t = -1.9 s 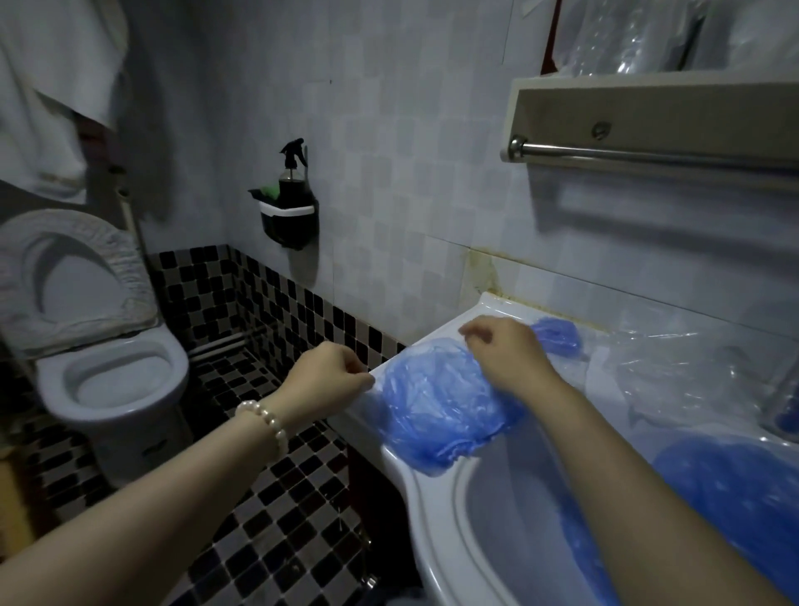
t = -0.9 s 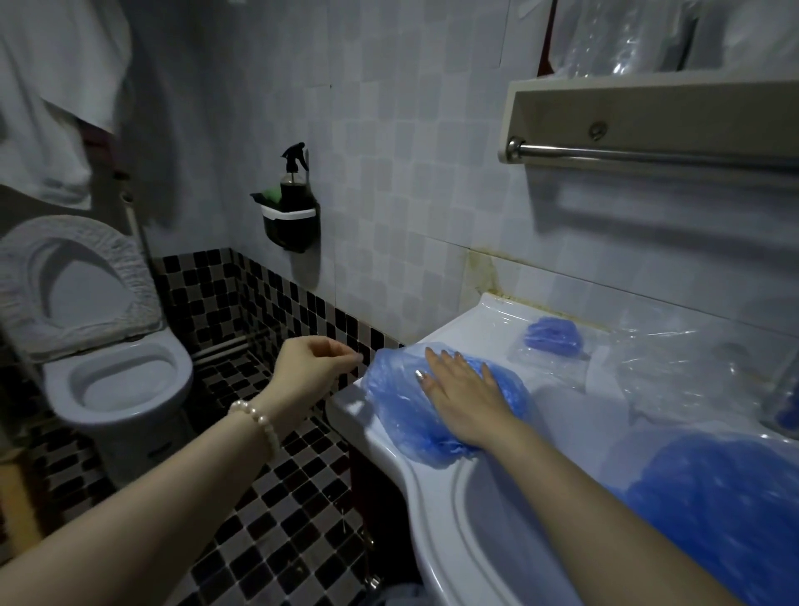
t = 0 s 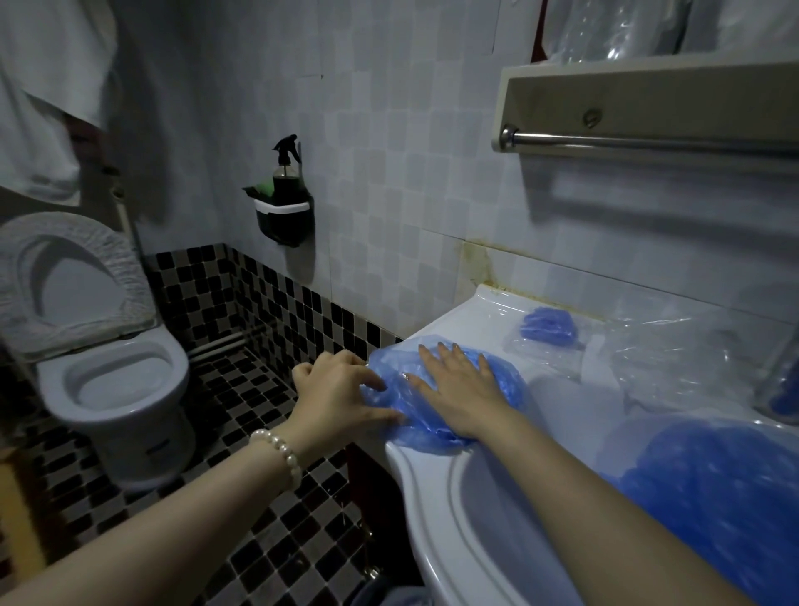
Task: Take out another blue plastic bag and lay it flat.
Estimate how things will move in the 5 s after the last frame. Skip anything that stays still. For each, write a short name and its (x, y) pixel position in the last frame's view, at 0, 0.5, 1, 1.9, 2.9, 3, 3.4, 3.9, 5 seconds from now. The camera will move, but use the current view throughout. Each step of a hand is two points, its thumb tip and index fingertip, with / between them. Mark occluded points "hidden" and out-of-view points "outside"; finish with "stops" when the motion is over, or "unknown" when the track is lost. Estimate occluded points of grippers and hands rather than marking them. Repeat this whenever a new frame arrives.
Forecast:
thin blue plastic bag: (437, 392) (437, 398) (435, 405) (422, 384) (429, 392) (429, 399) (427, 389) (440, 382) (415, 384)
left hand: (412, 407)/(392, 382) (379, 405)/(369, 414) (392, 439)/(405, 399) (426, 419)/(412, 391) (394, 389)/(398, 415) (405, 379)/(404, 406) (403, 397)/(392, 416) (401, 361)/(386, 387) (369, 339)/(363, 340)
right hand: (409, 374)/(420, 341) (410, 374)/(420, 342) (399, 396)/(410, 347) (453, 431)/(462, 429) (488, 394)/(478, 406) (483, 432)/(461, 395) (480, 430)/(472, 421) (483, 355)/(488, 386) (486, 363)/(476, 359)

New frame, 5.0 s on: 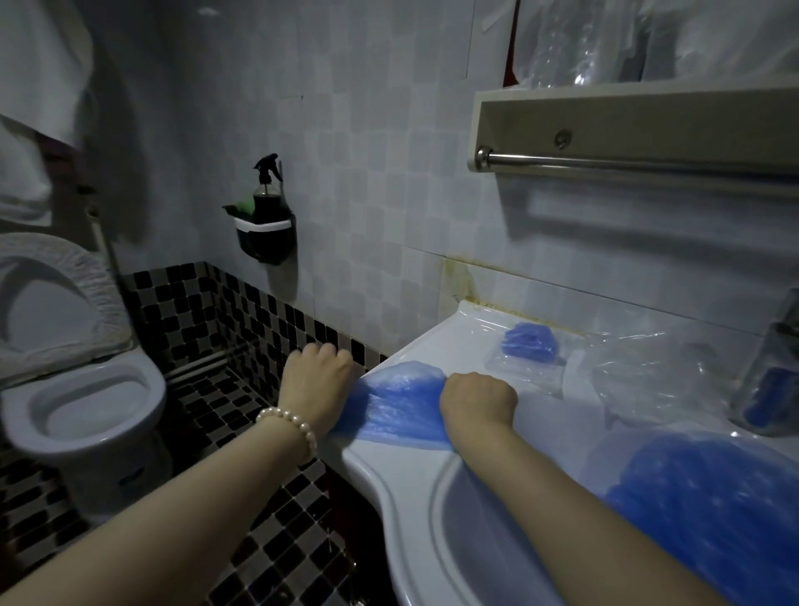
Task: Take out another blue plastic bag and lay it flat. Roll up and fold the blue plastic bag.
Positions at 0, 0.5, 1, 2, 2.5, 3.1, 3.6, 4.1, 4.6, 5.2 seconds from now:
thin blue plastic bag: (397, 405) (406, 413) (417, 411) (413, 414) (412, 415) (415, 420) (400, 436) (430, 418) (428, 402) (425, 410)
left hand: (349, 361)/(343, 361) (430, 391)/(413, 388) (405, 432)/(404, 431) (396, 413)/(383, 407) (384, 409)/(404, 386) (380, 414)/(396, 419) (413, 408)/(425, 400) (443, 440)/(440, 384) (435, 480)/(436, 388) (406, 461)/(436, 396)
right hand: (468, 382)/(459, 377) (468, 377)/(469, 375) (466, 436)/(448, 420) (446, 410)/(466, 410) (443, 409)/(431, 394) (462, 436)/(456, 426) (453, 406)/(432, 405) (432, 372)/(419, 369) (424, 494)/(410, 434) (406, 483)/(407, 446)

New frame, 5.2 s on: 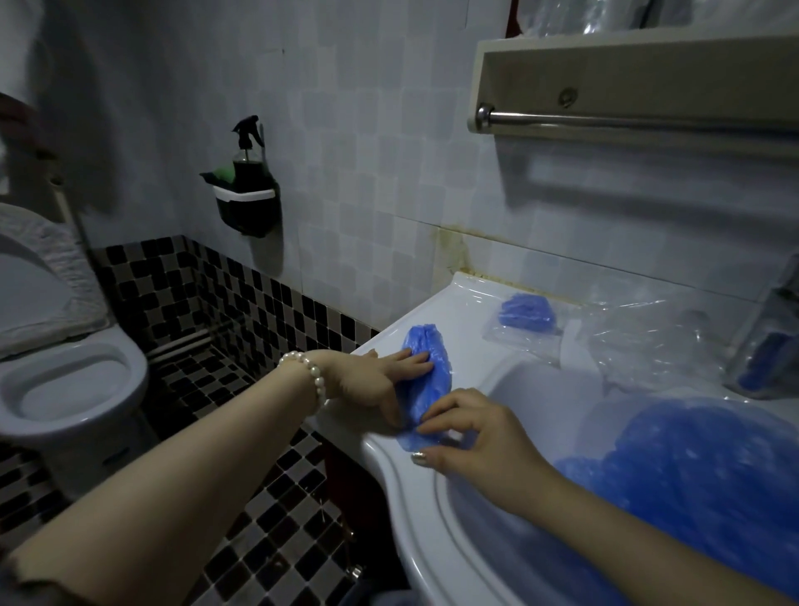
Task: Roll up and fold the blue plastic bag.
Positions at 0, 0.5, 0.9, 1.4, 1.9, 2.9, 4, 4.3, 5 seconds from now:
thin blue plastic bag: (426, 381) (428, 379) (428, 377) (430, 375) (430, 371) (433, 369) (432, 362) stops
left hand: (407, 432)/(434, 367) (430, 427)/(435, 363) (422, 423)/(437, 360) (423, 414)/(440, 362) (423, 414)/(442, 362) (424, 408)/(415, 415) (431, 414)/(422, 403) (425, 398)/(413, 401) (422, 395)/(415, 400)
right hand: (410, 454)/(409, 417) (434, 406)/(442, 429) (428, 434)/(424, 424) (434, 404)/(432, 389) (428, 405)/(438, 413) (437, 421)/(441, 411) (444, 384)/(447, 404) (435, 405)/(438, 398) (430, 402)/(440, 394)

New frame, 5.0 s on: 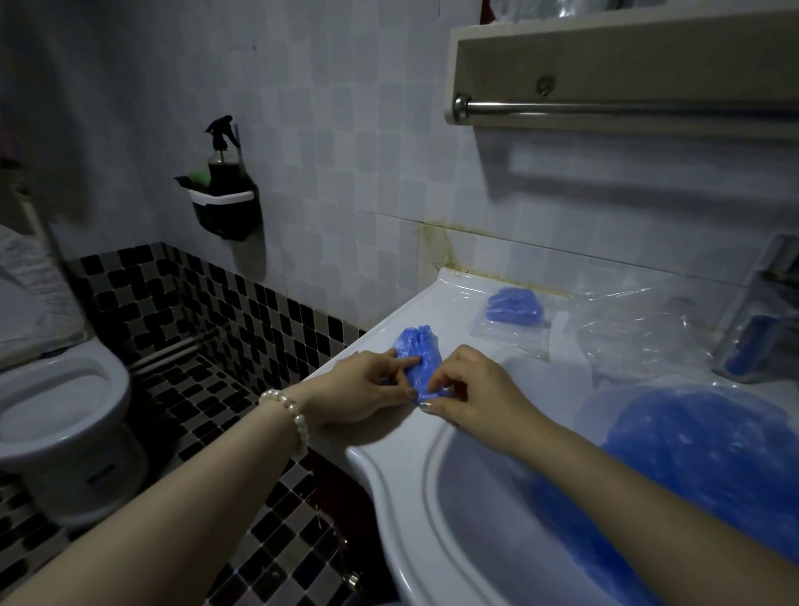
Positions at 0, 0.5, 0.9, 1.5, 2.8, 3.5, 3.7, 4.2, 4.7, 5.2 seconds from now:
thin blue plastic bag: (419, 360) (419, 358) (419, 361) (422, 362) (419, 363) (414, 371) (414, 372) (419, 377) (417, 380) (408, 383)
left hand: (409, 396)/(403, 402) (412, 395)/(407, 395) (424, 405)/(423, 375) (411, 385)/(407, 392) (416, 378)/(408, 375) (420, 382)/(408, 381) (413, 375)/(398, 384) (418, 383)/(406, 373) (415, 372)/(406, 370) (407, 359)/(398, 358)
right hand: (418, 403)/(427, 395) (420, 384)/(430, 380) (421, 371)/(426, 384) (419, 398)/(430, 385) (426, 372)/(431, 380) (419, 365)/(422, 371) (419, 373)/(425, 369) (425, 366)/(436, 381) (414, 368)/(415, 373) (408, 371)/(413, 371)

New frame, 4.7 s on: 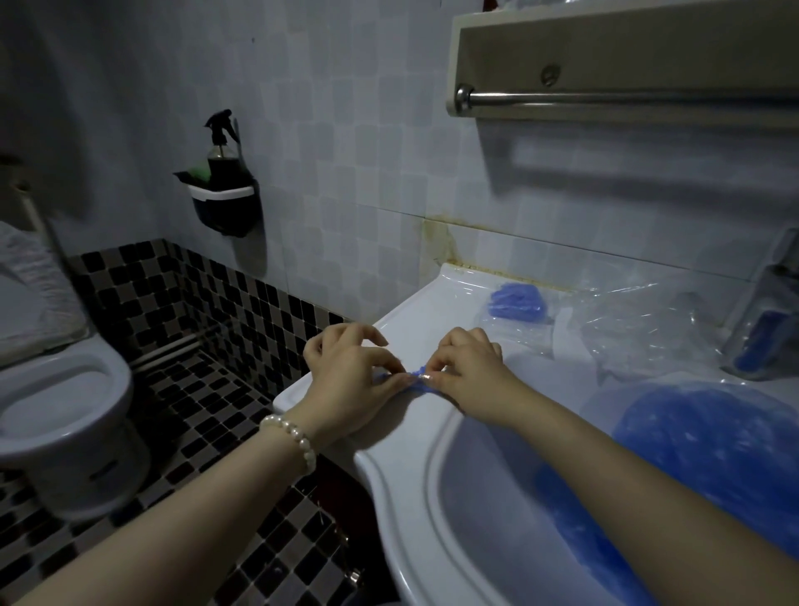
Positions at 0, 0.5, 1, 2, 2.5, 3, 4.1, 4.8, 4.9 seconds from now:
thin blue plastic bag: (418, 377) (409, 381) (428, 382) (528, 327) (558, 348) (526, 333) (478, 389) (480, 410) (474, 387)
small transparent bag with folded blue bags: (517, 309) (517, 309) (517, 309) (517, 309) (520, 312) (440, 334) (431, 335) (442, 337) (439, 336)
left hand: (416, 369)/(407, 367) (408, 356)/(399, 354) (419, 390)/(408, 388) (495, 325)/(491, 336) (498, 345)/(493, 334) (455, 352)/(455, 355) (433, 359)/(444, 352) (444, 364)/(444, 353) (451, 368)/(447, 355)
right hand: (415, 365)/(417, 370) (409, 368)/(414, 368) (415, 385)/(418, 378) (537, 310)/(562, 300) (564, 342)/(577, 333) (536, 324)/(550, 319) (482, 381)/(467, 364) (484, 400)/(471, 385) (477, 385)/(474, 375)

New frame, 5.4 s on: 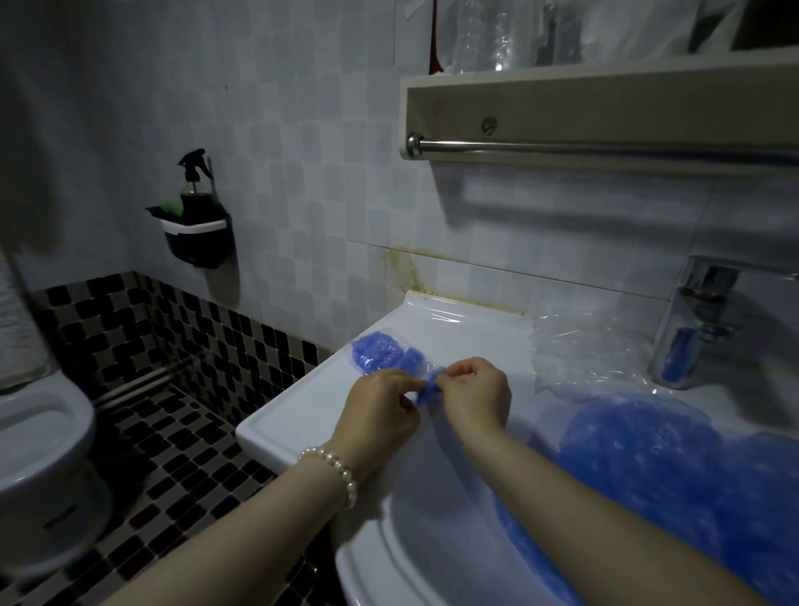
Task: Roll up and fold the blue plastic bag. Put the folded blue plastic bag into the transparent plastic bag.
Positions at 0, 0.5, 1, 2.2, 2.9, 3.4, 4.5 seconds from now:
thin blue plastic bag: (429, 385) (422, 379) (416, 373) (409, 374) (427, 353) (428, 373) (448, 394)
small transparent bag with folded blue bags: (390, 359) (390, 360) (400, 357) (437, 422) (423, 395) (420, 411) (434, 422)
left hand: (407, 398)/(427, 376) (406, 388)/(414, 392) (386, 385)/(398, 385) (406, 342)/(410, 343) (439, 432)/(420, 378) (395, 333)/(409, 334) (421, 337)/(422, 341)
right hand: (444, 371)/(445, 376) (430, 376)/(436, 383) (427, 389)/(429, 391) (417, 364)/(418, 361) (443, 328)/(432, 333) (432, 332)/(427, 339) (438, 340)/(437, 344)

